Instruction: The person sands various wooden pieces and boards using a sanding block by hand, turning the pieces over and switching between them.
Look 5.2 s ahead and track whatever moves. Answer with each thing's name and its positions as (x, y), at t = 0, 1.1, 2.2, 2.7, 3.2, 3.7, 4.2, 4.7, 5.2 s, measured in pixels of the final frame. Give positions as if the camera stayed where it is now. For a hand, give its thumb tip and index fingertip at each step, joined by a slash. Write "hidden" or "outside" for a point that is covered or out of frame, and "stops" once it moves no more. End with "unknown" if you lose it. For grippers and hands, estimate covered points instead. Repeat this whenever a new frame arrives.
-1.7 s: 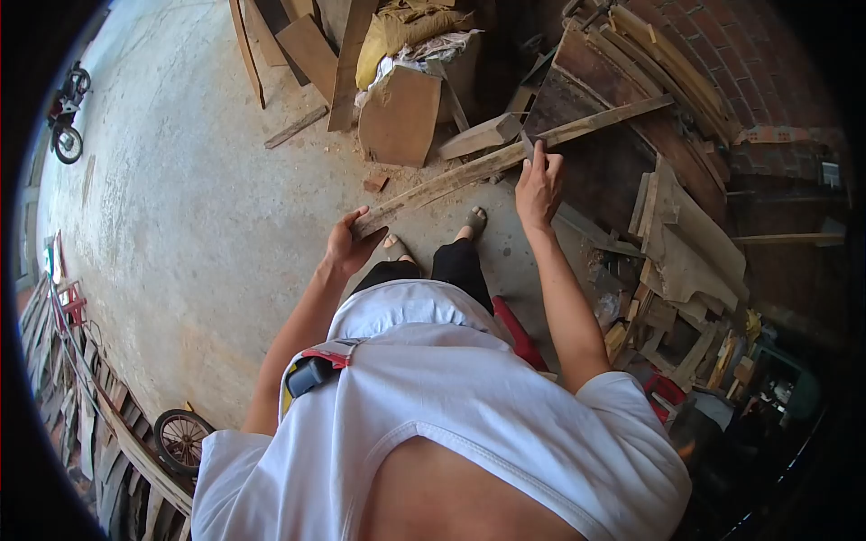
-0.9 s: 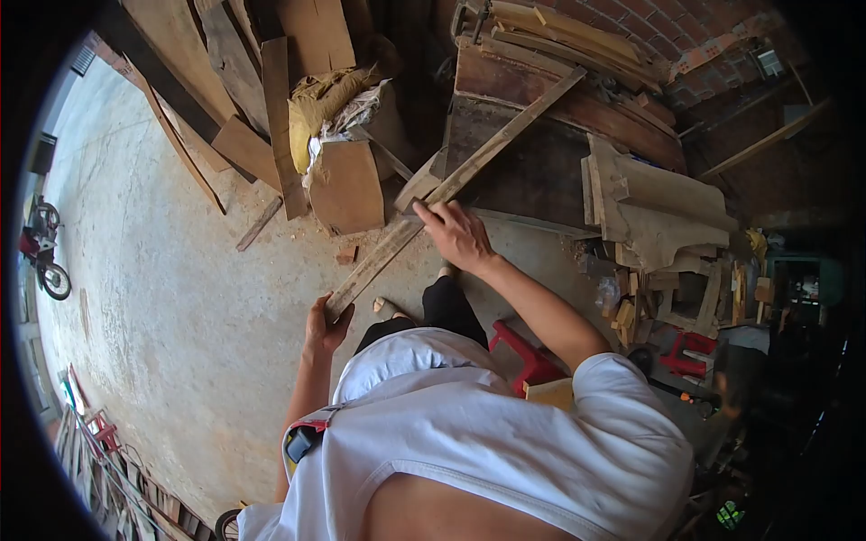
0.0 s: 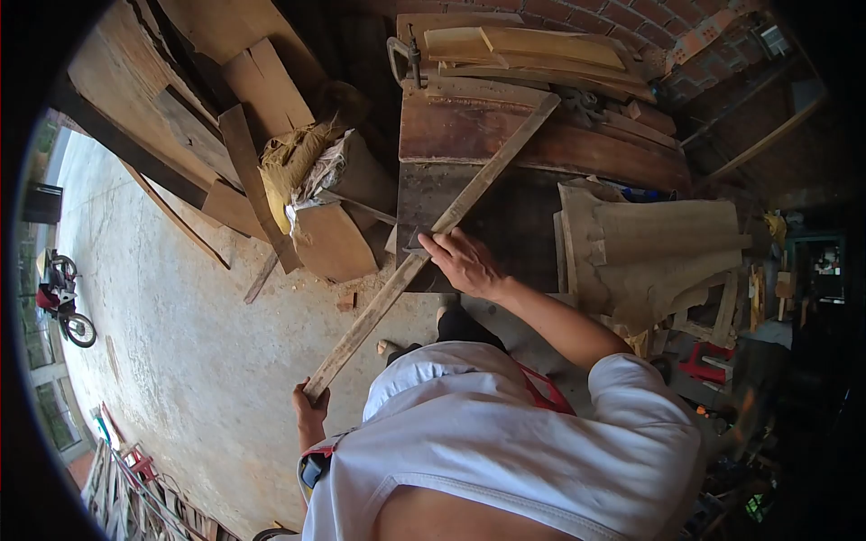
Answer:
weathered gray-brown wooden plank: (444, 225) (455, 215) (443, 216) (435, 236) (435, 230) (437, 227) (439, 229) (429, 242) (421, 250)
small gray sanding block: (418, 238) (557, 132) (562, 135) (519, 104) (514, 114) (524, 106) (487, 133) (519, 102) (435, 227)
right hand: (444, 241)/(435, 219) (542, 133)/(564, 124) (566, 145)/(575, 132) (520, 123)/(525, 104) (522, 120)/(525, 108) (524, 121)/(529, 106) (512, 143)/(499, 125) (525, 117)/(523, 97) (453, 239)/(443, 216)

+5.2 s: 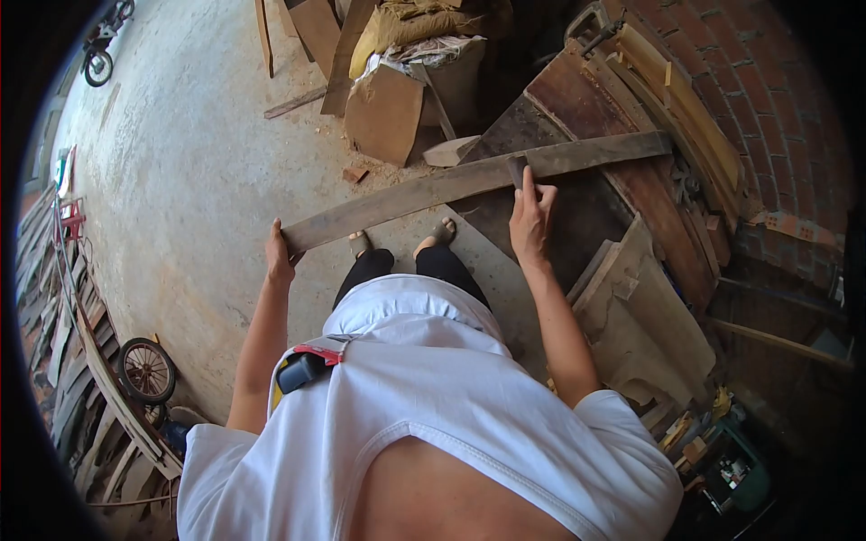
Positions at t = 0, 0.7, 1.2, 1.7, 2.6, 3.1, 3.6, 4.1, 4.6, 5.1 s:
weathered gray-brown wooden plank: (474, 177) (469, 192) (457, 196) (444, 200) (450, 198) (483, 187) (510, 178) (513, 179) (512, 183) (507, 169)
small gray sanding block: (518, 169) (497, 172) (396, 213) (326, 240) (384, 210) (499, 172) (567, 152) (634, 141) (655, 145) (652, 142)
left hand: (278, 218)/(285, 228) (301, 224)/(315, 235) (299, 225)/(320, 233) (297, 225)/(327, 232) (311, 239)/(323, 234) (314, 229)/(322, 231) (303, 222)/(316, 230) (300, 221)/(310, 229) (298, 222)/(309, 230) (266, 205)/(276, 208)
right hand: (524, 190)/(533, 166) (499, 196)/(508, 175) (408, 235)/(412, 211) (348, 254)/(345, 231) (394, 233)/(399, 209) (498, 196)/(510, 176) (562, 174)/(575, 157) (623, 156)/(635, 145) (648, 155)/(656, 151) (646, 154)/(656, 141)

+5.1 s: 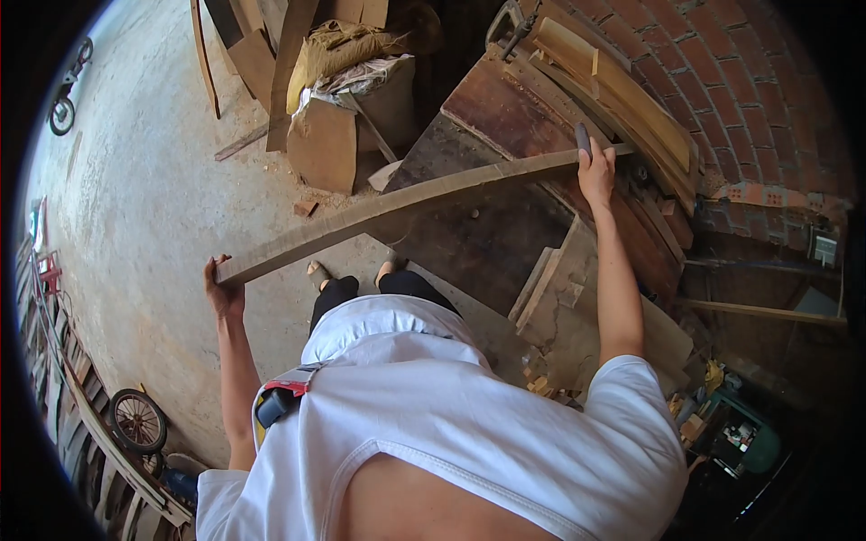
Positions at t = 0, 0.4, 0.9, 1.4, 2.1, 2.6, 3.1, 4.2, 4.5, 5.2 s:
weathered gray-brown wooden plank: (436, 191) (434, 202) (439, 195) (442, 201) (402, 210) (382, 219) (369, 224) (396, 213) (418, 206) (452, 194)
small gray sanding block: (583, 138) (514, 173) (542, 157) (598, 151) (420, 202) (277, 264) (242, 280) (326, 234) (302, 245) (505, 191)
left hand: (210, 259)/(220, 261) (230, 257)/(235, 268) (230, 256)/(235, 265) (229, 256)/(235, 265) (239, 257)/(255, 260) (239, 252)/(263, 262) (234, 245)/(264, 258) (228, 247)/(263, 261) (233, 250)/(262, 264) (284, 273)/(285, 243)
right hand: (578, 152)/(588, 136) (506, 194)/(523, 174) (540, 179)/(551, 162) (602, 168)/(610, 152) (434, 221)/(440, 194) (297, 280)/(292, 254) (265, 295)/(257, 273) (335, 261)/(337, 239) (320, 270)/(321, 248) (490, 208)/(512, 198)

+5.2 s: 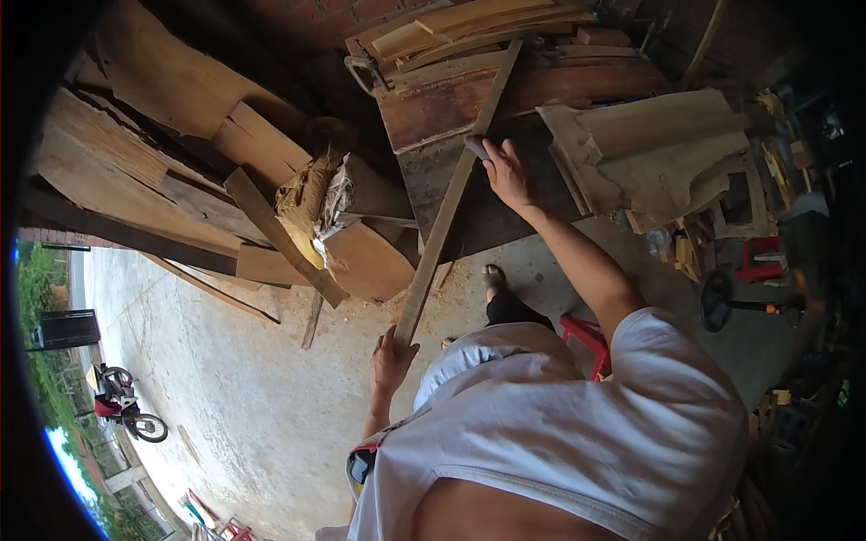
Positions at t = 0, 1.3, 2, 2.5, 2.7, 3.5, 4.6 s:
weathered gray-brown wooden plank: (456, 187) (445, 216) (440, 225) (445, 212) (452, 201) (458, 182) (468, 165)
small gray sanding block: (476, 146) (454, 185) (408, 293) (398, 329) (408, 279) (458, 162) (504, 63)
left hand: (409, 344)/(393, 327) (408, 367)/(375, 339) (401, 382)/(384, 364) (399, 381)/(382, 363) (399, 385)/(381, 365) (429, 297)/(406, 269) (428, 296)/(408, 272)
right hand: (482, 165)/(485, 145) (467, 204)/(458, 187) (430, 319)/(415, 301) (418, 347)/(400, 334) (424, 300)/(410, 282) (476, 177)/(467, 158) (519, 66)/(514, 54)

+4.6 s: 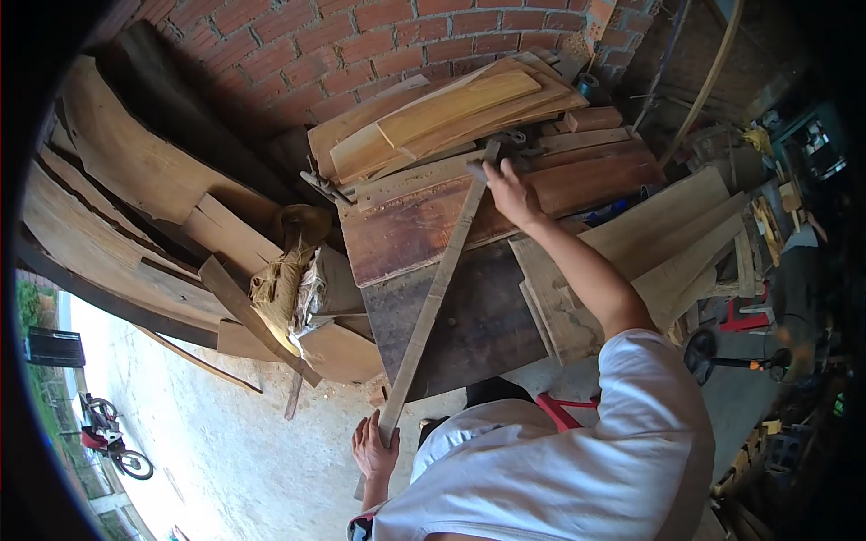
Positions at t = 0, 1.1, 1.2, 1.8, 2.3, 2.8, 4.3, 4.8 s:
weathered gray-brown wooden plank: (434, 298) (428, 330) (431, 353) (441, 409) (475, 478) (472, 512) (383, 434) (353, 467)
small gray sanding block: (479, 170) (493, 334) stops
left hand: (395, 432)/(375, 412) (390, 481)/(389, 467) (393, 496)/(399, 486) (418, 540)/(436, 538) outside outside (405, 498)/(413, 517) (335, 474)/(349, 461)
right hand: (494, 184)/(489, 168) (428, 471)/(428, 457) (423, 486)/(424, 473) (448, 527)/(437, 523) outside outside outside outside

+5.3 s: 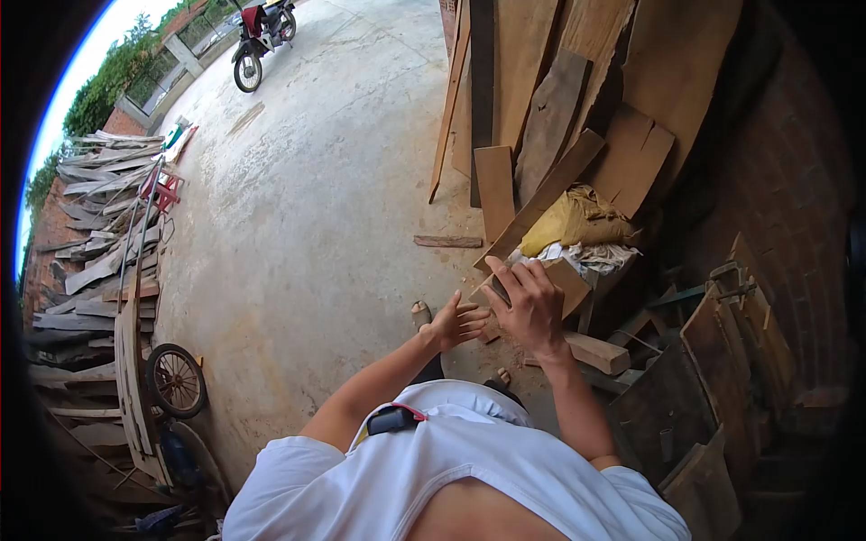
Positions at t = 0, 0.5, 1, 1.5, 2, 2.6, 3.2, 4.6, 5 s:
weathered gray-brown wooden plank: (490, 289) (517, 240) (548, 218) stops
long notched light wooden strip: (451, 95) (451, 95) (451, 95) (451, 95) (451, 95) (507, 33) (430, 29) (416, 365) (469, 374)
left hand: (459, 292)/(478, 303) (339, 243)/(340, 247) (361, 187)/(366, 191) (404, 129)/(407, 134) (441, 57)/(443, 61) (480, 2)/(480, 3) outside (343, 222)/(361, 213) (414, 254)/(441, 253)
right hand: (492, 291)/(493, 261) (518, 176)/(530, 158) (581, 155)/(597, 132) (495, 222)/(507, 213) (493, 193)/(499, 198) (416, 154)/(424, 164) (405, 151)/(413, 156) (342, 222)/(361, 260) (442, 295)/(468, 316)

